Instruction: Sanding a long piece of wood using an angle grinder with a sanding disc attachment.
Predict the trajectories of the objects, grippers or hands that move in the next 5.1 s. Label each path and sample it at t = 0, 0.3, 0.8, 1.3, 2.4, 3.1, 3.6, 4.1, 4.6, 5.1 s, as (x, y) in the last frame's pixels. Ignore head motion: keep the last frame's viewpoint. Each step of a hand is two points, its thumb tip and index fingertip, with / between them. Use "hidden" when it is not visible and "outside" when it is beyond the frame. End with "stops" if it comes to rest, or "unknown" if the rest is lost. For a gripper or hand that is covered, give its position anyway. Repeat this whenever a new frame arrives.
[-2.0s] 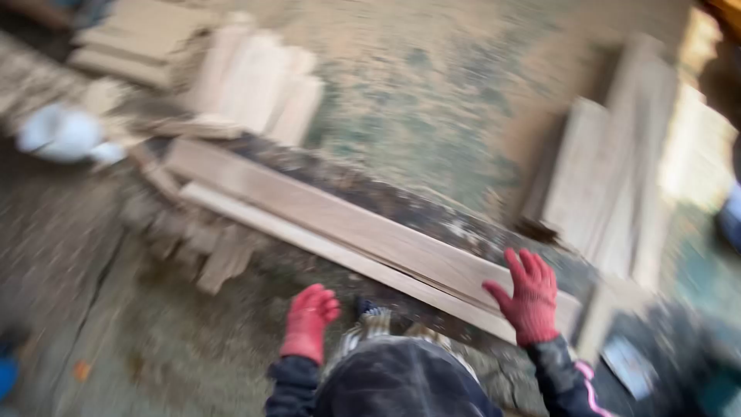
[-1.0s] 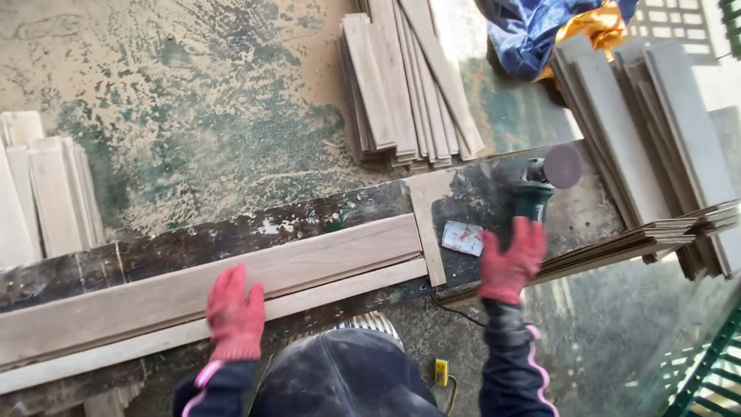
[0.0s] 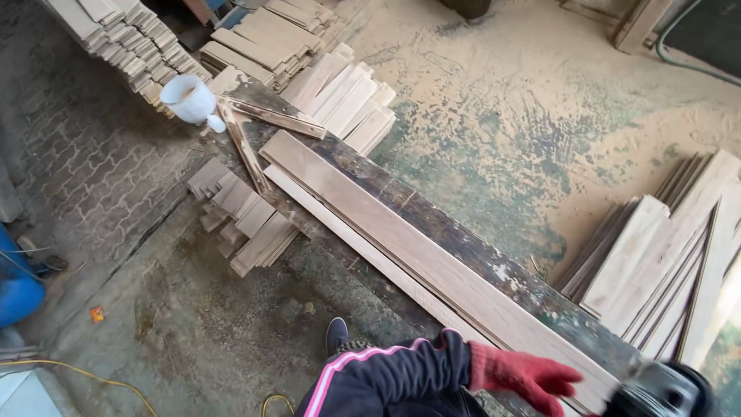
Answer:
teal angle grinder with sanding disc: (648, 400) (401, 284) (259, 260) (291, 250) (352, 203) (346, 201) (337, 190) (322, 170) (306, 155) (289, 143)
left hand: (550, 409)/(576, 379) (438, 322)/(439, 284) (324, 292)/(343, 269) (350, 269)/(376, 272) (372, 272)/(387, 265) (360, 269)/(380, 267) (358, 258)/(378, 254) (362, 255)/(376, 246) (354, 237)/(366, 229) (338, 215)/(348, 211)
right hand: (569, 412)/(566, 395) (415, 358)/(433, 324) (330, 344)/(339, 318) (342, 332)/(375, 303) (354, 291)/(375, 288) (340, 279)/(365, 282) (333, 264)/(361, 263) (315, 234)/(336, 239) (303, 223)/(326, 224) (293, 211)/(315, 212)

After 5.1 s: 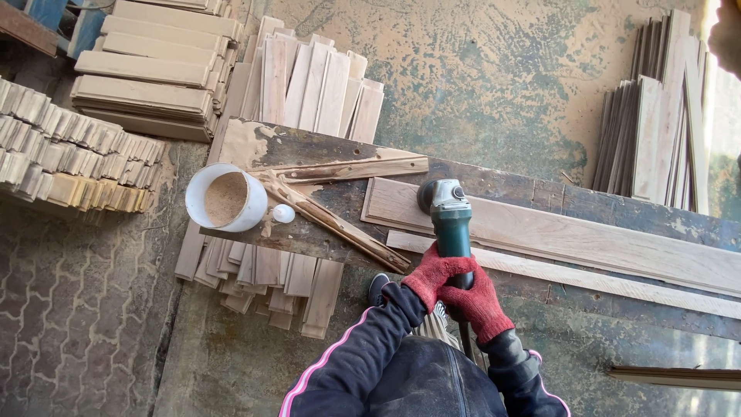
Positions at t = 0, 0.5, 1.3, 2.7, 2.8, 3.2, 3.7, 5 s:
teal angle grinder with sanding disc: (452, 228) (417, 218) (489, 234) (485, 235) (473, 232) (429, 224) (394, 229) (390, 234)
left hand: (473, 260)/(458, 244) (445, 244)/(429, 232) (513, 259)/(493, 246) (506, 266)/(487, 249) (494, 262)/(475, 246) (451, 246)/(435, 233) (423, 246)/(407, 236) (429, 248)/(411, 240)
right hand: (436, 287)/(453, 272) (404, 285)/(424, 261) (490, 305)/(501, 279) (476, 297)/(490, 284) (466, 291)/(479, 276) (421, 287)/(436, 269) (398, 303)/(412, 271) (402, 307)/(409, 269)

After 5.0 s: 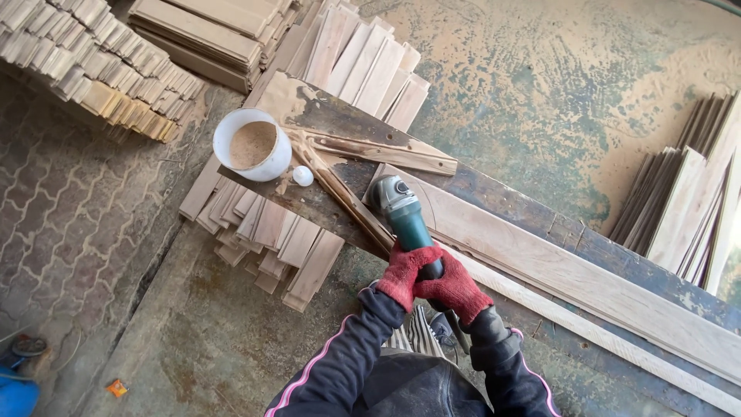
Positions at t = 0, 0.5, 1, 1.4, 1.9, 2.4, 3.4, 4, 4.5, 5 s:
teal angle grinder with sanding disc: (406, 222) (448, 220) (536, 273) (464, 225) (500, 243) (542, 267) (461, 227) (587, 296) (504, 265) (472, 253)
left hand: (441, 247)/(424, 235) (472, 249)/(455, 236) (547, 317)/(536, 290) (477, 253)/(461, 237) (509, 273)/(490, 254) (552, 307)/(535, 283) (477, 252)/(454, 236) (600, 341)/(583, 311) (518, 296)/(500, 274) (487, 280)/(465, 260)
right hand: (399, 294)/(415, 262) (435, 288)/(452, 267) (507, 332)/(524, 306) (442, 289)/(460, 269) (481, 301)/(496, 282) (512, 322)/(529, 319) (445, 299)/(461, 277) (546, 342)/(560, 340) (484, 323)/(500, 309) (452, 321)/(466, 295)

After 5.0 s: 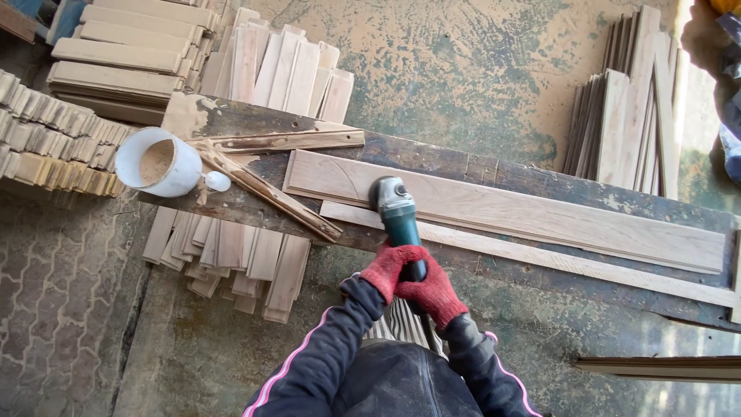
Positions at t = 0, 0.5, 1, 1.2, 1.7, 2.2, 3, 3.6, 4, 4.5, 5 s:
teal angle grinder with sanding disc: (399, 224) (432, 233) (443, 220) (496, 224) (510, 231) (414, 208) (438, 216) (394, 204) (478, 226) (408, 208) (335, 197)
left hand: (423, 245)/(405, 234) (453, 258)/(434, 243) (461, 245)/(445, 233) (517, 257)/(499, 239) (528, 265)/(517, 252) (426, 238)/(425, 229) (458, 247)/(448, 234) (415, 228)/(404, 222) (489, 258)/(480, 246) (422, 235)/(419, 228) (360, 212)/(349, 210)
right hand: (386, 291)/(399, 263) (410, 295)/(429, 274) (427, 287)/(443, 265) (475, 285)/(490, 273) (493, 290)/(497, 279) (402, 270)/(412, 255) (417, 278)/(435, 267) (376, 269)/(399, 249) (452, 281)/(458, 275) (396, 268)/(407, 258) (324, 261)/(343, 246)

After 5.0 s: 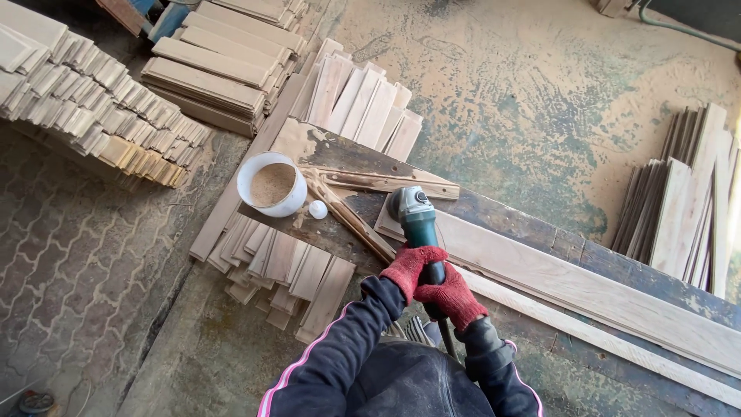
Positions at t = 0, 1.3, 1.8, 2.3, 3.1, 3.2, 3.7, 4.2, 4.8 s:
teal angle grinder with sanding disc: (419, 229) (502, 259) (409, 234) (513, 270) (469, 267) (447, 261) (489, 271) (482, 268) (552, 295)
left hand: (439, 249)/(419, 242) (516, 293)/(507, 285) (431, 257)/(419, 249) (528, 306)/(519, 294) (491, 302)/(474, 285) (470, 292)/(453, 276) (511, 306)/(495, 287) (500, 302)/(492, 289) (568, 329)/(558, 317)
right hand: (410, 295)/(426, 282) (480, 318)/(487, 308) (398, 304)/(414, 289) (489, 330)/(496, 322) (440, 331)/(460, 316) (426, 321)/(443, 307) (463, 334)/(480, 323) (461, 333)/(472, 312) (518, 348)/(523, 341)

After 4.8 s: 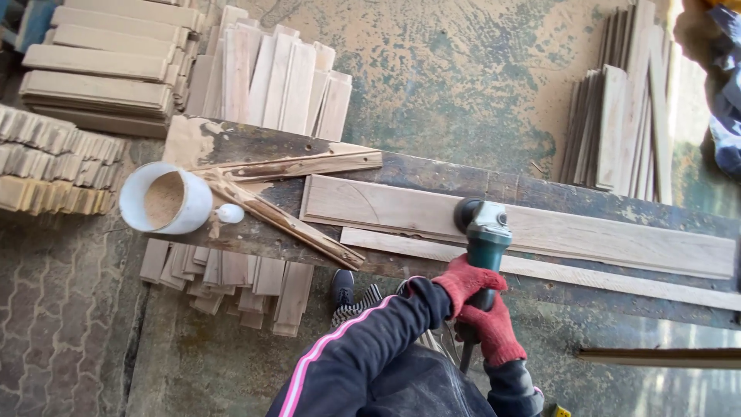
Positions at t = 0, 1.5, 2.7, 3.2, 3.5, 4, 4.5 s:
teal angle grinder with sanding disc: (485, 251) (413, 224) (495, 246) (403, 228) (354, 218) (382, 235) (451, 249)
left hand: (500, 284)/(493, 272) (438, 250)/(425, 237) (510, 277)/(498, 267) (423, 257)/(415, 245) (378, 240)/(368, 232) (404, 264)/(397, 250) (469, 285)/(460, 270)
right hand: (461, 309)/(468, 300) (402, 293)/(415, 281) (471, 300)/(474, 291) (397, 291)/(406, 281) (352, 289)/(366, 272) (384, 303)/(392, 287) (436, 314)/(443, 303)

